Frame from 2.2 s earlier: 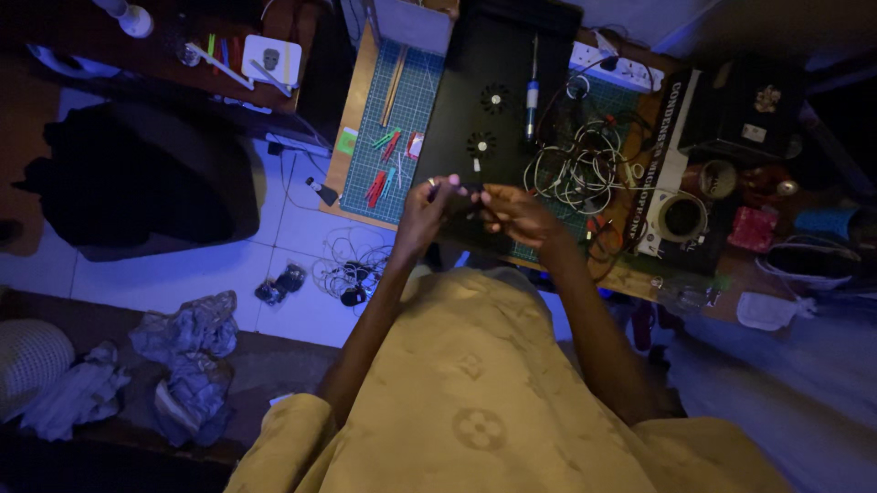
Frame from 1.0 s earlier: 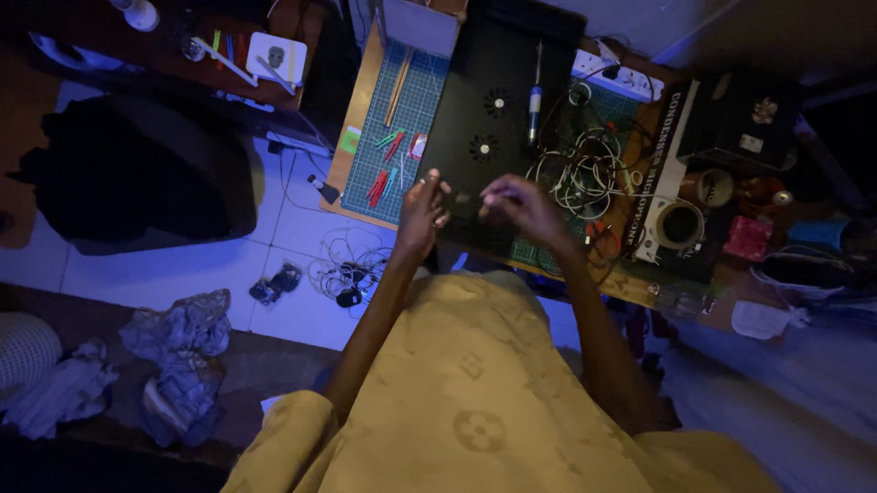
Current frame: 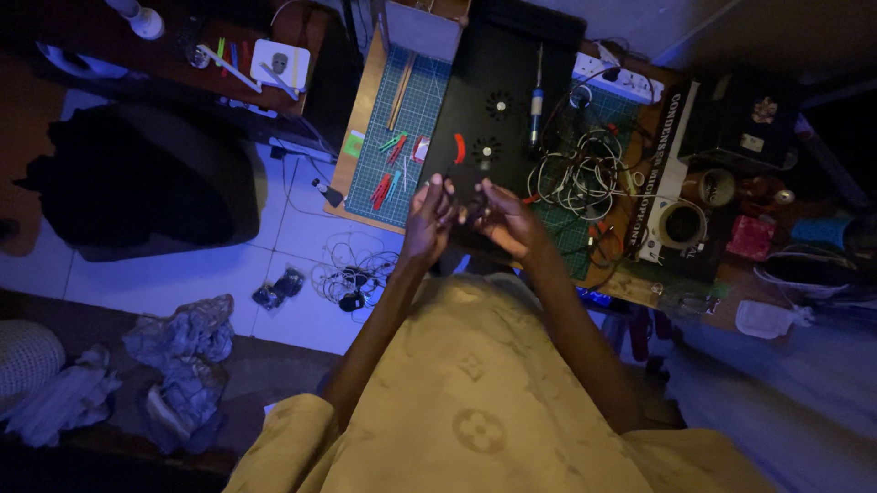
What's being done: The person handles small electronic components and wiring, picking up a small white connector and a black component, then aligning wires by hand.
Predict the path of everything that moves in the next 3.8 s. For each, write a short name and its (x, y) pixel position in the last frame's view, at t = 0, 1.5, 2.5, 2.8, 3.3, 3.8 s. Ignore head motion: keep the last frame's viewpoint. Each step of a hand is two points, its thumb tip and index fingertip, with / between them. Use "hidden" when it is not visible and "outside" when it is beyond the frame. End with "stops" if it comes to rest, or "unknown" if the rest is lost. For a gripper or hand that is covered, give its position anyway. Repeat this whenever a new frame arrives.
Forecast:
short black cable with red tie: (463, 185) (462, 191) (459, 192) (454, 203) (408, 162) (346, 135)
left hand: (433, 179)/(450, 195) (461, 182)/(451, 189) (428, 183)/(447, 186) (433, 193)/(444, 192) (392, 150)/(404, 151) (337, 137)/(321, 130)
right hand: (495, 183)/(483, 193) (471, 196)/(484, 194) (488, 186)/(470, 186) (477, 202)/(471, 206) (494, 231)/(488, 227) (506, 204)/(500, 201)

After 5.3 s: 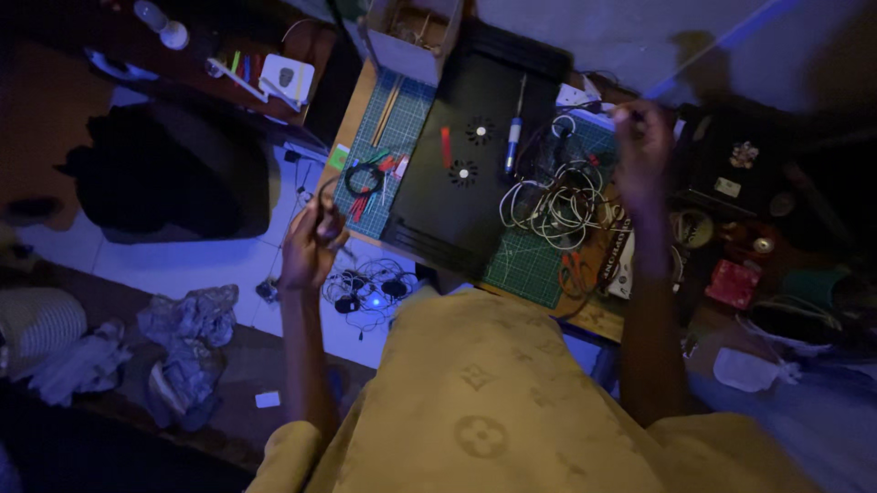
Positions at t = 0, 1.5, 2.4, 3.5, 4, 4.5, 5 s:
long black cable with red tie: (447, 137) (401, 204) (408, 216) (402, 206) (404, 206) (396, 210) (401, 199)
left hand: (308, 203)/(327, 210) (283, 153)/(309, 145) (411, 206)/(400, 216) (402, 208)/(419, 209) (396, 220)/(401, 209) (378, 222)/(382, 213) (415, 228)/(417, 208)
right hand: (621, 111)/(620, 112) (459, 210)/(458, 217) (453, 210)/(449, 208) (453, 188)/(449, 191) (456, 190)/(452, 188) (448, 203)/(459, 198) (447, 192)/(457, 192)

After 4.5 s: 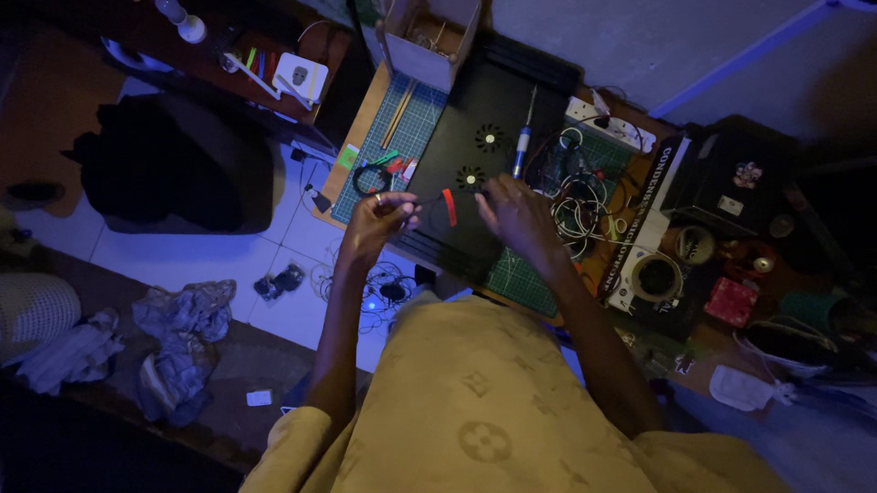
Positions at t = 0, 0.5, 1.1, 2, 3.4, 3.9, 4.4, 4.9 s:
long black cable with red tie: (445, 197) (454, 186) (436, 193) (425, 153) (454, 174) (466, 180) (474, 182) (482, 172)
left hand: (410, 207)/(414, 199) (447, 219)/(450, 199) (417, 197)/(418, 191) (362, 186)/(372, 199) (421, 183)/(432, 196) (433, 169)/(446, 184) (439, 171)/(450, 191) (447, 169)/(454, 184)
right hand: (482, 199)/(493, 196) (483, 188)/(492, 190) (479, 193)/(486, 186) (509, 209)/(515, 208) (499, 160)/(488, 185) (487, 196)/(476, 173) (512, 191)/(489, 164) (502, 204)/(491, 157)

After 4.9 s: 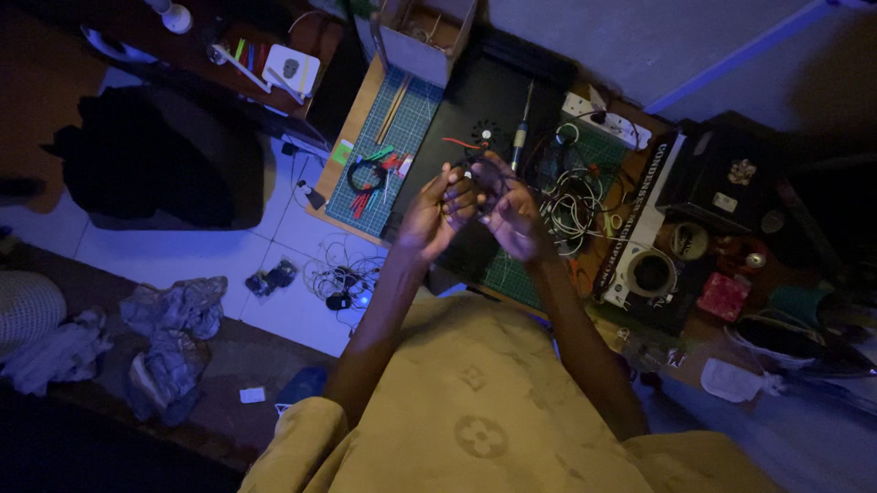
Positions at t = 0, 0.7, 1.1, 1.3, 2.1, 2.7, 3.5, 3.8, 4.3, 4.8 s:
long black cable with red tie: (480, 170) (420, 138) (419, 146) (448, 158) (454, 182) (426, 173) (422, 151) (442, 158) (454, 166) (411, 153)
left hand: (444, 167)/(451, 181) (385, 143)/(399, 160) (372, 143)/(381, 165) (405, 153)/(411, 180) (423, 183)/(435, 203) (381, 171)/(401, 176) (383, 167)/(393, 177) (412, 170)/(420, 179) (425, 165)/(433, 177) (363, 147)/(371, 163)
right hand: (500, 202)/(489, 155) (506, 230)/(501, 230) (563, 210)/(567, 202) (484, 179)/(475, 157) (475, 166)/(478, 174) (526, 227)/(525, 225) (534, 148)/(520, 168) (484, 166)/(481, 168) (486, 205)/(470, 209) (579, 226)/(585, 225)

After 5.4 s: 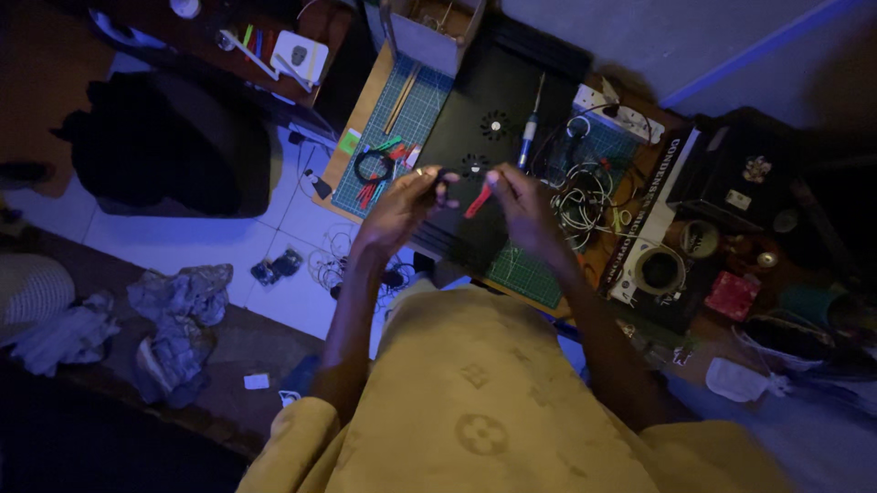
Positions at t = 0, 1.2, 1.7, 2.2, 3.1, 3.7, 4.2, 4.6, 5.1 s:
long black cable with red tie: (465, 179) (466, 179) (467, 180) (468, 188) (464, 176) (447, 179) (451, 168) (460, 173) (464, 203)
left hand: (431, 170)/(453, 177) (451, 191)/(438, 166) (448, 190)/(439, 178) (455, 219)/(445, 201) (432, 178)/(437, 193) (419, 170)/(426, 194) (426, 170)/(431, 165) (447, 176)/(446, 180) (405, 196)/(410, 189)
right hand: (493, 175)/(487, 192) (493, 168)/(484, 189) (498, 171)/(490, 189) (488, 179)/(483, 195) (501, 188)/(498, 181) (488, 209)/(475, 197) (468, 200)/(473, 184) (465, 201)/(479, 181) (506, 227)/(507, 221)

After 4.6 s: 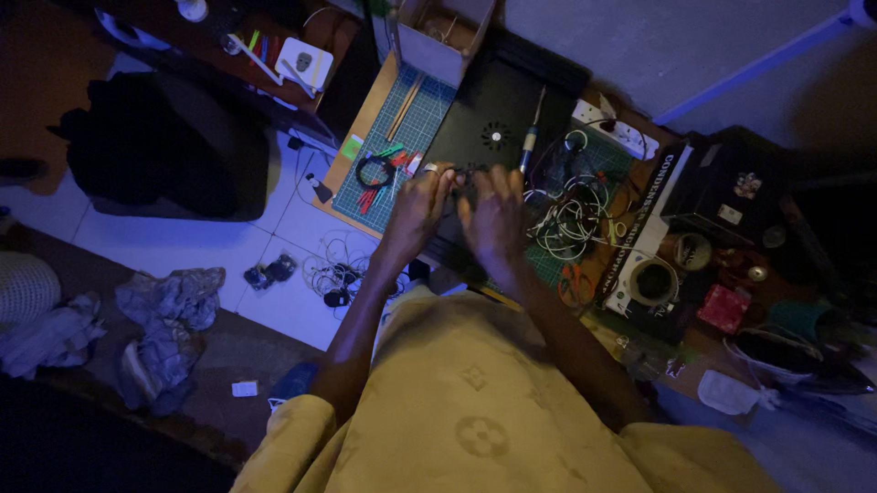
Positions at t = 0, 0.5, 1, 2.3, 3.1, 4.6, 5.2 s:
long black cable with red tie: (459, 175) (463, 205) (439, 174) (441, 155) (459, 153) (426, 180) (440, 171)
left hand: (447, 178)/(445, 182) (404, 197)/(408, 191) (354, 192)/(362, 209) (408, 169)/(423, 179) (429, 162)/(439, 172) (403, 179)/(408, 184) (417, 179)/(422, 185)
right hand: (464, 203)/(478, 183) (504, 229)/(505, 223) (617, 153)/(630, 134) (457, 252)/(457, 235) (472, 188)/(473, 182) (401, 204)/(400, 194) (457, 191)/(450, 184)

